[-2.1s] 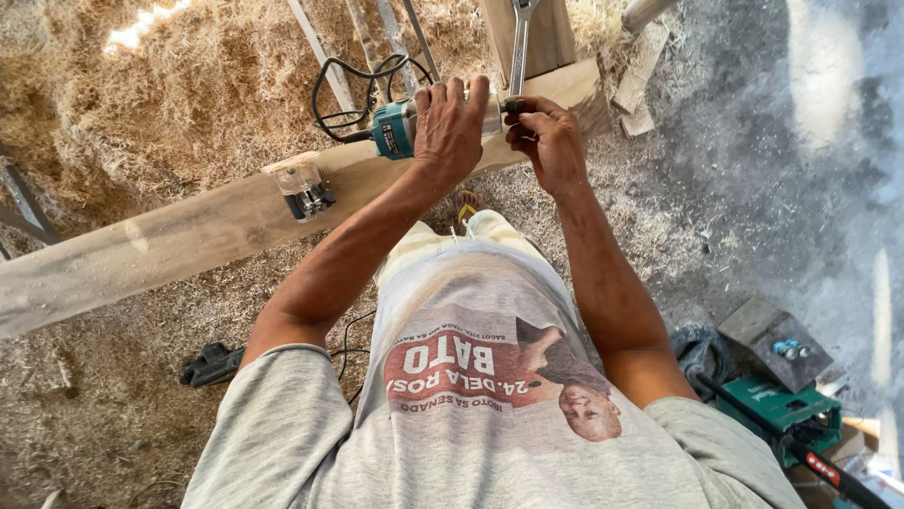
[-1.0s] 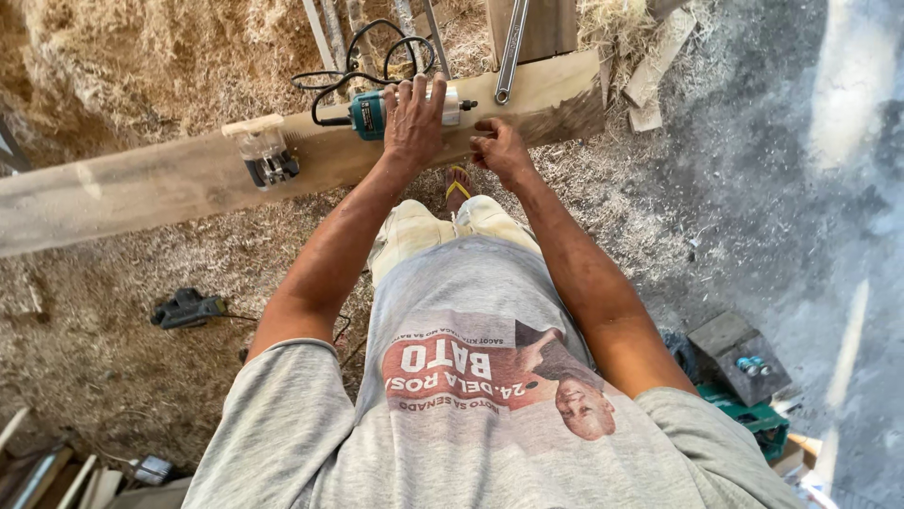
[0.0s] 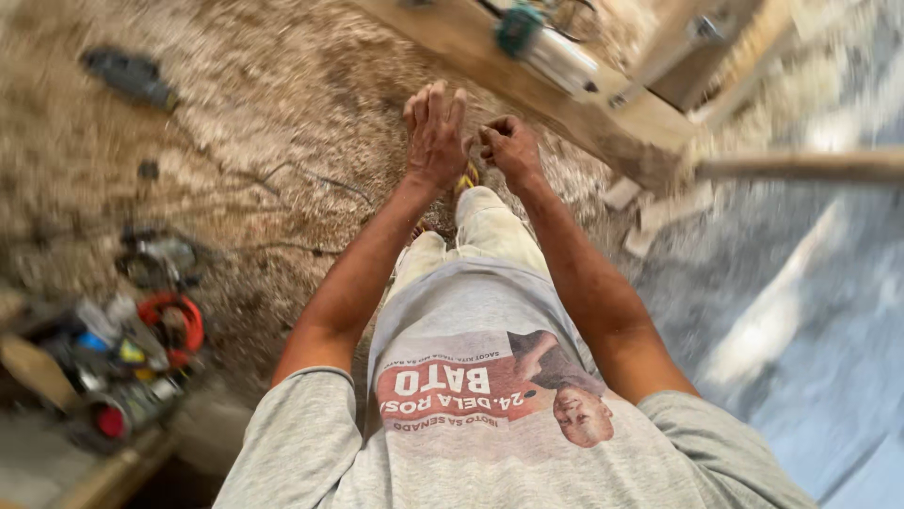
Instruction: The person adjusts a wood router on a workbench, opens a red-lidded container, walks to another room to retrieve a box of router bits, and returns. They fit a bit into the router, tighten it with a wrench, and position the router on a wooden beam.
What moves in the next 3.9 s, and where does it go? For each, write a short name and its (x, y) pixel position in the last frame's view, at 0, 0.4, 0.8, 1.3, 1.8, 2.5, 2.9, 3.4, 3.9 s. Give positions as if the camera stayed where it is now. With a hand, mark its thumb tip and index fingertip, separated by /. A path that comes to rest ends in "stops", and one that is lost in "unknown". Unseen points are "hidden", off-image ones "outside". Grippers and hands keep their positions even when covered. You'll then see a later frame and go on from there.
round black and red container: (109, 424) (109, 424) (109, 424) (109, 424) (109, 424) (123, 428) (126, 426) (63, 439) (87, 459)
round red lid: (109, 420) (109, 420) (109, 420) (109, 420) (109, 420) (121, 429) (121, 428) (33, 442) (69, 454)
left hand: (476, 131)/(466, 74) (289, 241)/(247, 239) (193, 390)/(170, 405) (115, 472)/(103, 485) (66, 468)/(67, 477) (120, 431)/(105, 445) (119, 439)/(105, 451) (76, 461)/(76, 450) (72, 479)/(69, 468)
right hand: (473, 113)/(474, 114) (248, 251)/(254, 244) (163, 428)/(170, 416) (78, 483)/(84, 473) (58, 457)/(60, 452) (141, 422)/(105, 426) (145, 412)/(116, 434) (62, 441)/(17, 448) unknown

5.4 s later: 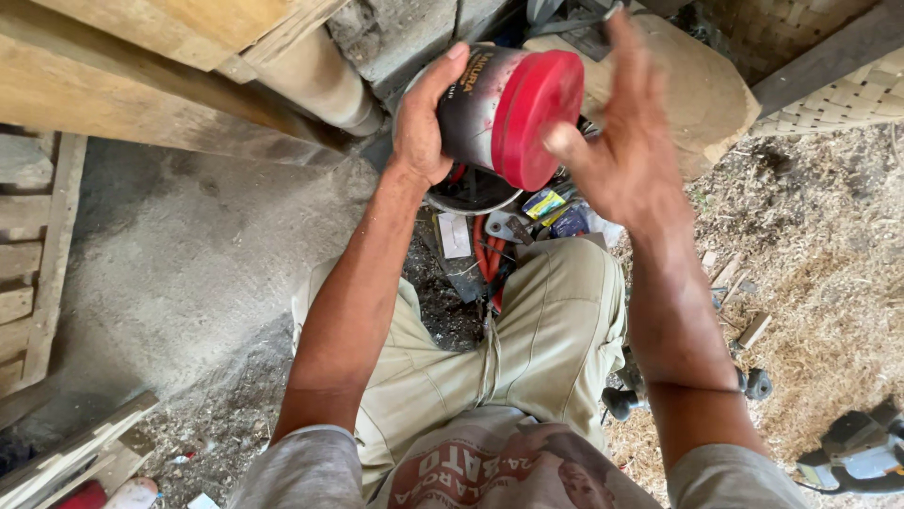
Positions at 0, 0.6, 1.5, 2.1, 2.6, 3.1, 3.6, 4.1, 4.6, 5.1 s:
round black and red container: (487, 110) (500, 103) (487, 82) (487, 100) (457, 119) (451, 140) (464, 148) (464, 148) (464, 148) hidden
round red lid: (544, 119) (658, 79) (485, 163) (485, 163) (485, 163) (485, 163) (485, 163) (485, 163) hidden hidden
small flat open-end spanner: hidden (526, 92) (526, 92) (526, 108) (535, 113) (577, 112) hidden hidden hidden hidden
left hand: (455, 52)/(490, 53) (433, 42)/(491, 57) (400, 24)/(459, 19) (430, 36)/(479, 49) (447, 104)/(440, 94) (499, 112)/(498, 89) outside unknown
right hand: (516, 159)/(599, 25) (607, 158)/(641, 32) (588, 61)/(590, 44) (539, 91)/(546, 86) (554, 93)/(559, 98) (590, 101)/(583, 114) outside unknown

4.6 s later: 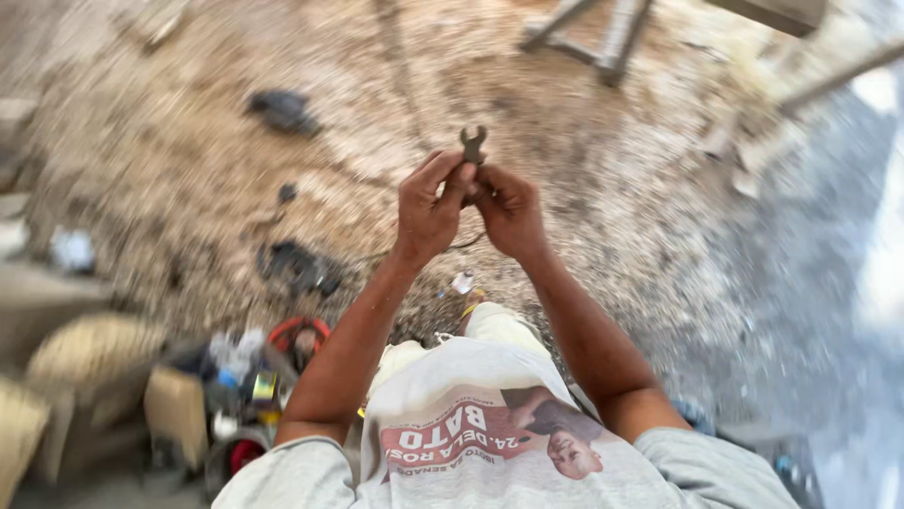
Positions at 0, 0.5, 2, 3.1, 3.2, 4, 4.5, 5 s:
small flat open-end spanner: (472, 153) (673, 40) outside outside outside outside outside outside
left hand: (467, 172)/(472, 161) (636, 75)/(641, 89) outside outside outside outside outside outside
right hand: (463, 187)/(460, 183) (649, 105)/(645, 109) outside outside outside outside outside outside

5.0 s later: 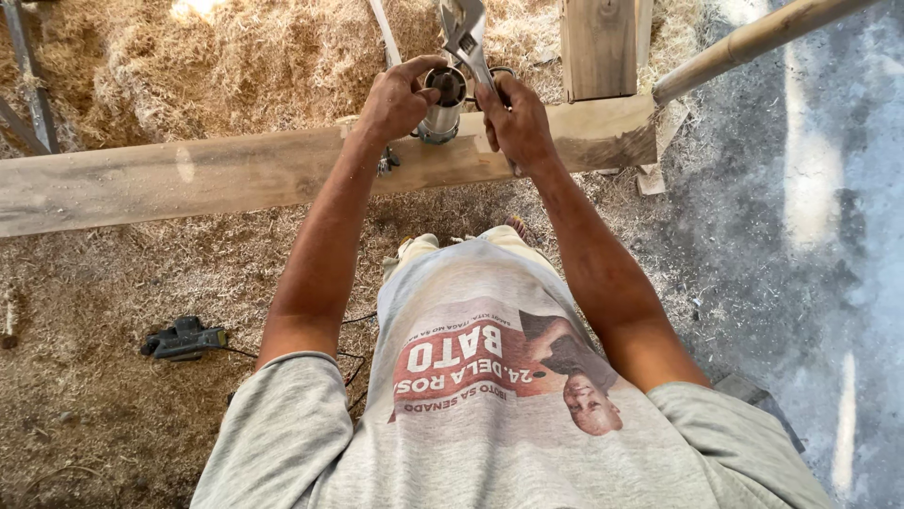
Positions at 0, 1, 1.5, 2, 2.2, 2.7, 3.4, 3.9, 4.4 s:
large adjustable wrench: (486, 82) (489, 161) (489, 158) (486, 155) (487, 152) (482, 129) (478, 125) (481, 113) (472, 114)
small flat open-end spanner: (424, 91) (423, 100) (425, 106) (423, 108) (422, 109) (428, 113) (431, 114) (435, 113) (425, 115)
left hand: (435, 91)/(449, 58) (429, 105)/(440, 74) (434, 116)/(441, 85) (434, 117)/(441, 85) (435, 117)/(442, 83) (429, 121)/(430, 72) (435, 127)/(436, 71) (442, 122)/(436, 72) (433, 126)/(426, 75)
right hand: (479, 83)/(481, 106) (469, 131)/(470, 156) (472, 127)/(469, 151) (463, 122)/(466, 151) (462, 121)/(468, 149) (454, 114)/(472, 133) (455, 116)/(481, 129) (463, 116)/(486, 125) (456, 119)/(479, 130)

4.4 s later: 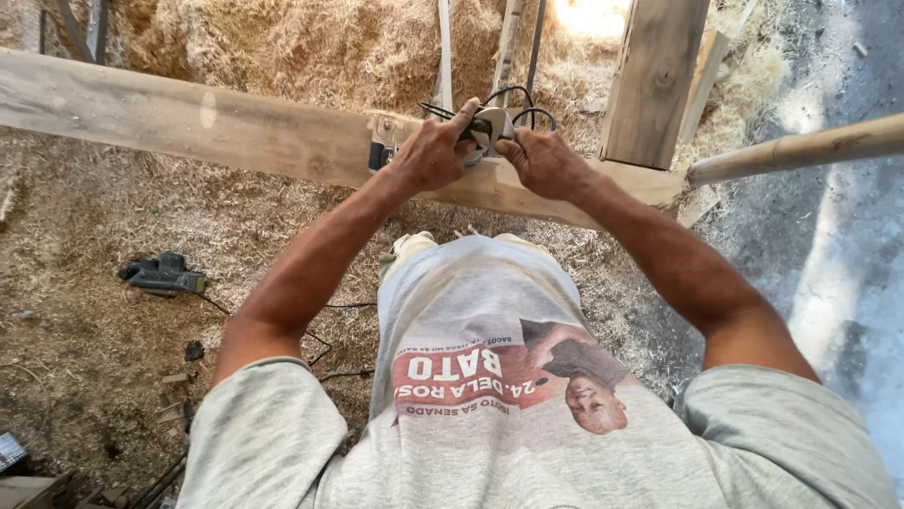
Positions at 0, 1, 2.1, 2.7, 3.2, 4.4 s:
teal and silver trim router: (475, 137) (478, 141) (499, 150) (486, 146) (483, 146) (488, 140)
large adjustable wrench: (511, 143) (516, 203) (527, 215) (528, 204) (535, 191) (568, 152)
left hand: (470, 142)/(478, 92) (472, 143)/(470, 102) (499, 141)/(507, 124) (524, 165)/(498, 120) (521, 169)/(493, 126) (507, 164)/(498, 113)
right hand: (494, 143)/(514, 160) (508, 171)/(500, 179) (506, 177)/(506, 185) (494, 187)/(497, 183) (517, 195)/(511, 176) (545, 177)/(549, 164)

